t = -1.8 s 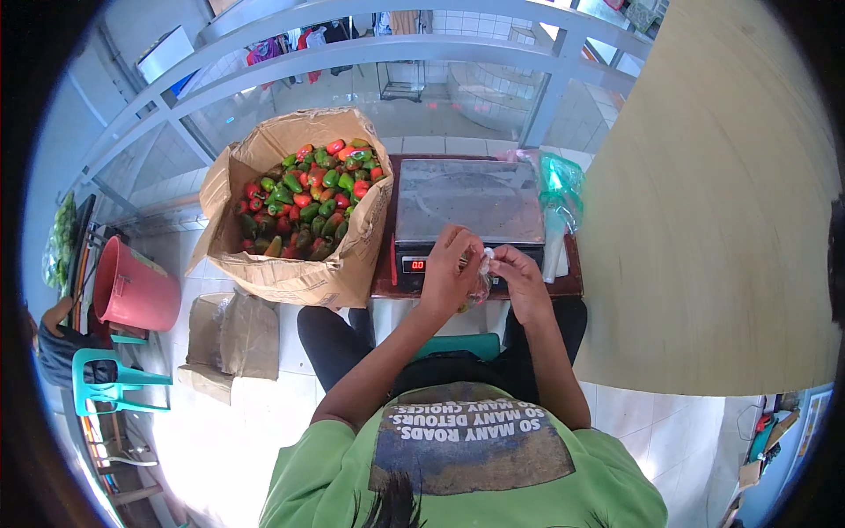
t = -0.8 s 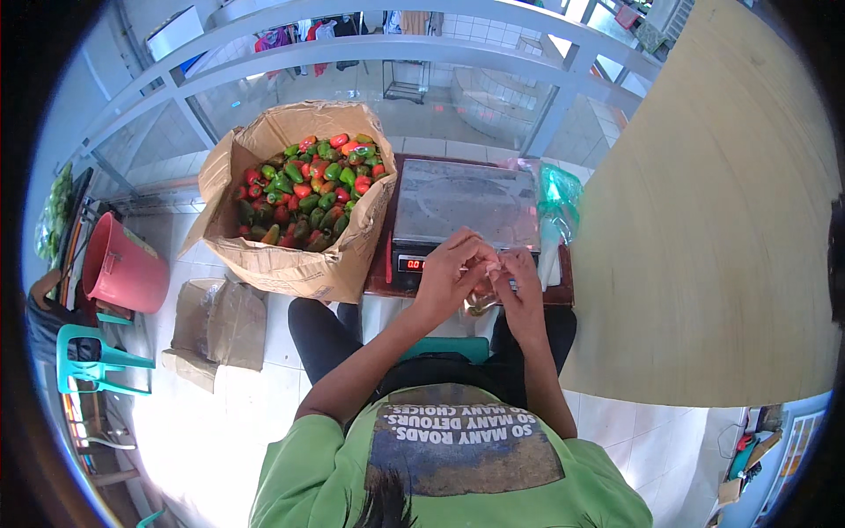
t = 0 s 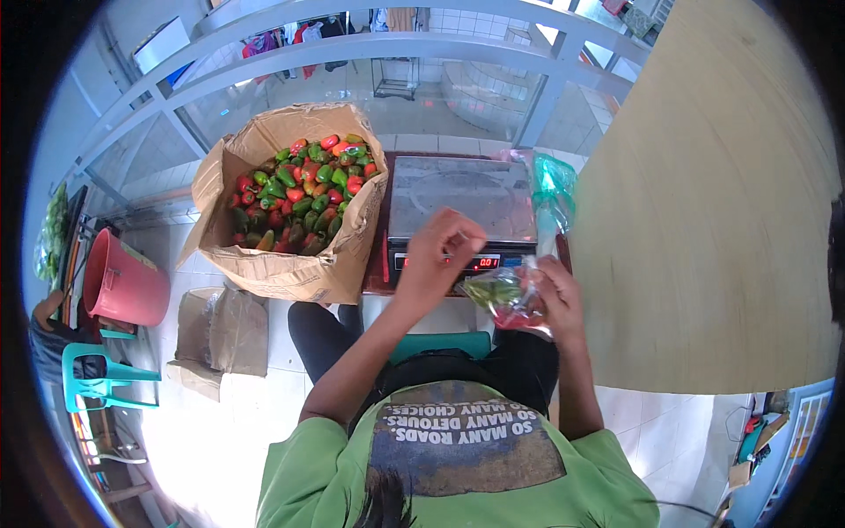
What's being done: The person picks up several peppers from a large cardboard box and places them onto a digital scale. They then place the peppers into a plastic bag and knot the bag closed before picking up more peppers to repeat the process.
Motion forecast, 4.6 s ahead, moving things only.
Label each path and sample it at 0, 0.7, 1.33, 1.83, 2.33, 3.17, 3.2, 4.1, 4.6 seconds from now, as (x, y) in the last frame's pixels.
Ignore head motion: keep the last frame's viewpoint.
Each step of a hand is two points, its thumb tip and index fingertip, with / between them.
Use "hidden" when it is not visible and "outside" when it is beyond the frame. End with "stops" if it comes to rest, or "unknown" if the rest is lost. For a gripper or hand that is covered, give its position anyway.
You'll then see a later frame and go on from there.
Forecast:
small clear bag of peppers: (507, 297) (571, 445) hidden hidden hidden hidden hidden hidden hidden
empty clear plastic bag: hidden hidden hidden hidden hidden (552, 237) (553, 238) (554, 236) (583, 198)
left hand: (471, 241)/(476, 236) (326, 220)/(325, 218) stops
right hand: (535, 275)/(530, 276) (561, 432)/(565, 434) (545, 453)/(547, 457) (573, 349)/(574, 351) (537, 261)/(551, 258) (565, 244)/(568, 244) (566, 244)/(569, 244) (572, 230)/(575, 233) (604, 190)/(601, 186)

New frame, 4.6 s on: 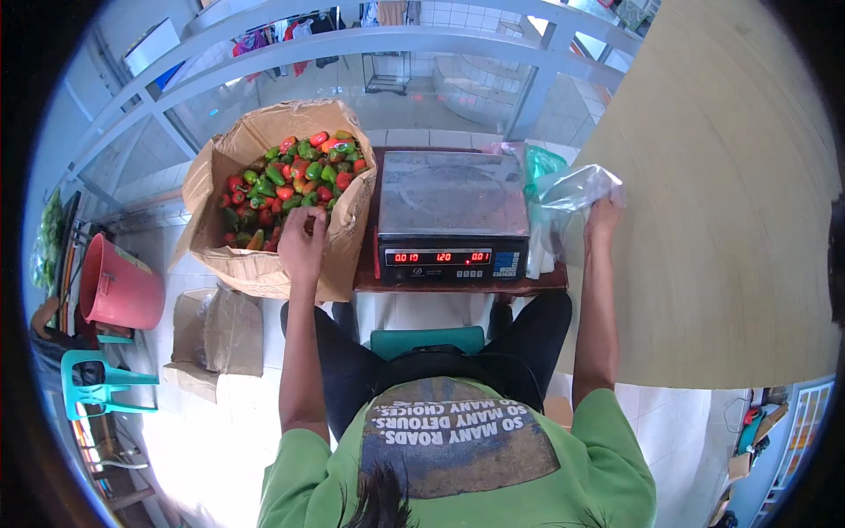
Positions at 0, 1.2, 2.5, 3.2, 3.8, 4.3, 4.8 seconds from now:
empty clear plastic bag: (576, 190) (452, 214) (378, 223) (358, 232) (389, 261) (399, 234) (409, 218)
left hand: (320, 215)/(316, 214) (415, 191)/(419, 204) (312, 203)/(313, 196) (317, 210)/(320, 201) (362, 217)/(371, 220) (284, 219)/(291, 218) (304, 216)/(281, 204)
right hand: (597, 182)/(594, 178) (507, 198)/(504, 205) (548, 262)/(549, 254) (533, 224)/(542, 201) (404, 249)/(405, 180) (490, 225)/(487, 227) (520, 201)/(524, 206)

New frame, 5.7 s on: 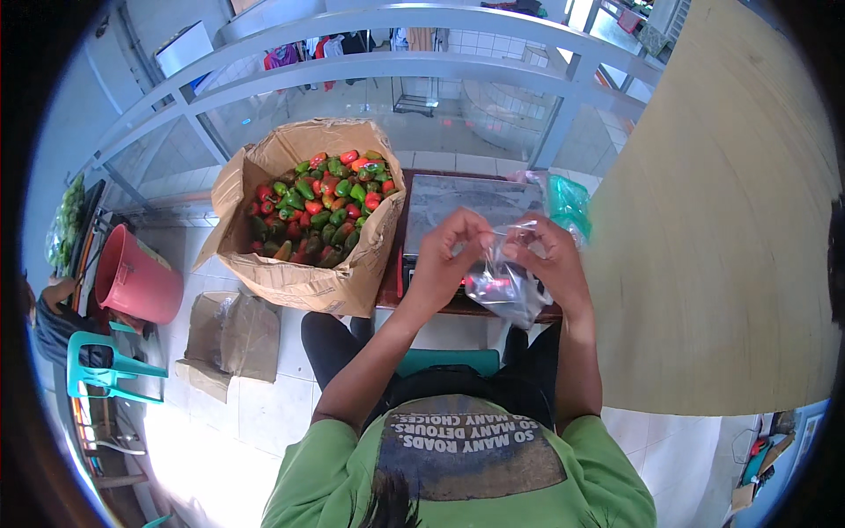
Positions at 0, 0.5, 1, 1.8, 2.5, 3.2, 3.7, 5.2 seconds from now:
empty clear plastic bag: (504, 280) (496, 292) (483, 300) (479, 289) (500, 258) (488, 274) (479, 275) (481, 277)
left hand: (490, 242)/(487, 238) (487, 241)/(488, 233) (492, 248)/(481, 255) (485, 236)/(474, 246) (473, 227)/(459, 243) (481, 239)/(468, 252) (486, 239)/(465, 245) (478, 233)/(465, 244)
right hand: (512, 240)/(517, 242) (512, 254)/(518, 257) (512, 252)/(519, 259) (517, 248)/(526, 254) (540, 235)/(543, 249) (548, 226)/(543, 245) (518, 256)/(521, 260) (493, 254)/(502, 262)

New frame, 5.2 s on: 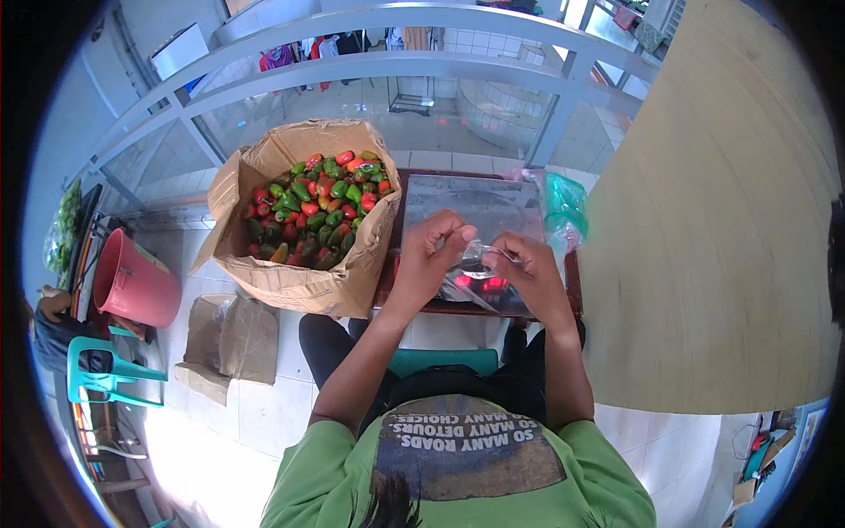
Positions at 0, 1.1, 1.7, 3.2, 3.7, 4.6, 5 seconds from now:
empty clear plastic bag: (478, 277) (473, 292) (476, 286) (473, 289) (479, 296) stops
left hand: (474, 234)/(461, 245) (472, 235)/(461, 247) (473, 246)/(465, 242) (477, 253)/(475, 232) (484, 254)/(482, 239) (481, 256)/(473, 245) (475, 264)/(476, 255)
right hand: (490, 255)/(499, 262) (485, 249)/(490, 259) (502, 242)/(503, 246) (498, 251)/(503, 251) (493, 258)/(497, 256) (490, 262)/(495, 261) (504, 252)/(501, 257)

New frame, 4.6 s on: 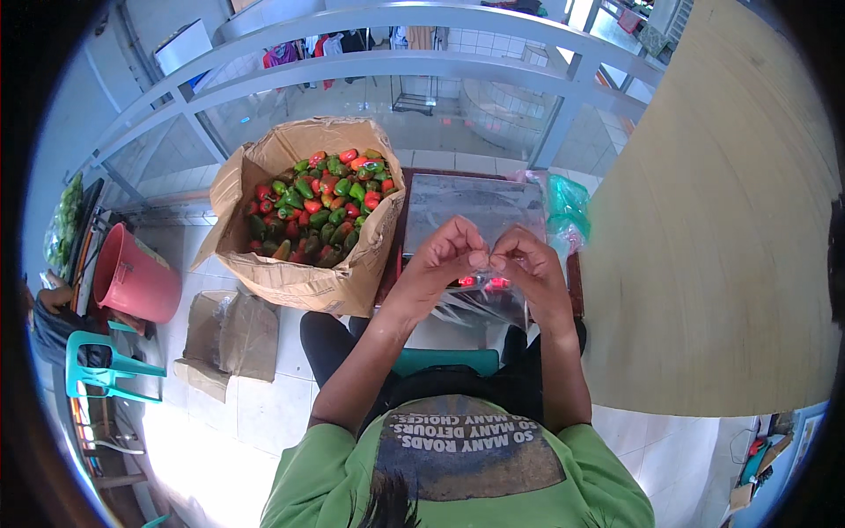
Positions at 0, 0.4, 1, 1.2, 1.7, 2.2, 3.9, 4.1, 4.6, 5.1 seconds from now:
empty clear plastic bag: (481, 293) (481, 298) (487, 297) (494, 278) (473, 308) (491, 304) (513, 294) stops
left hand: (484, 256)/(477, 245) (478, 263)/(480, 255) (470, 245)/(481, 244) (455, 231)/(466, 235) (469, 233)/(481, 244) (480, 281)/(486, 291) (436, 236)/(440, 237) (340, 218)/(330, 212) (317, 268)/(304, 254) (353, 225)/(349, 200)
right hand: (494, 262)/(498, 261) (507, 252)/(504, 257) (511, 275)/(509, 275) (519, 268)/(514, 268) (519, 260)/(513, 267) (542, 242)/(532, 253) (550, 283)/(543, 287) stops

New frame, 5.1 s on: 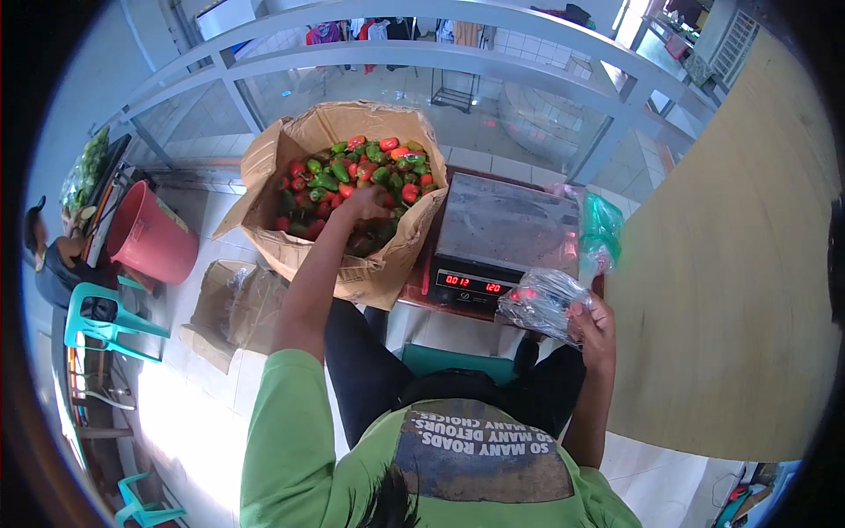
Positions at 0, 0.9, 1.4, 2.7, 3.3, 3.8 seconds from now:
empty clear plastic bag: (543, 304) (554, 308) (567, 305) (576, 310) stops
handful of green and orange peppers: hidden (377, 212) (425, 146) (524, 225) (532, 226) (532, 226)
left hand: (386, 213)/(385, 187) (387, 215)/(378, 181) (437, 168)/(422, 131) (521, 233)/(515, 197) (517, 236)/(522, 216) (535, 234)/(546, 224)
right hand: (575, 303)/(571, 309) (582, 308)/(576, 307) (597, 307)/(588, 309) (606, 311)/(600, 317) (606, 309)/(599, 318) (607, 317)/(601, 321)

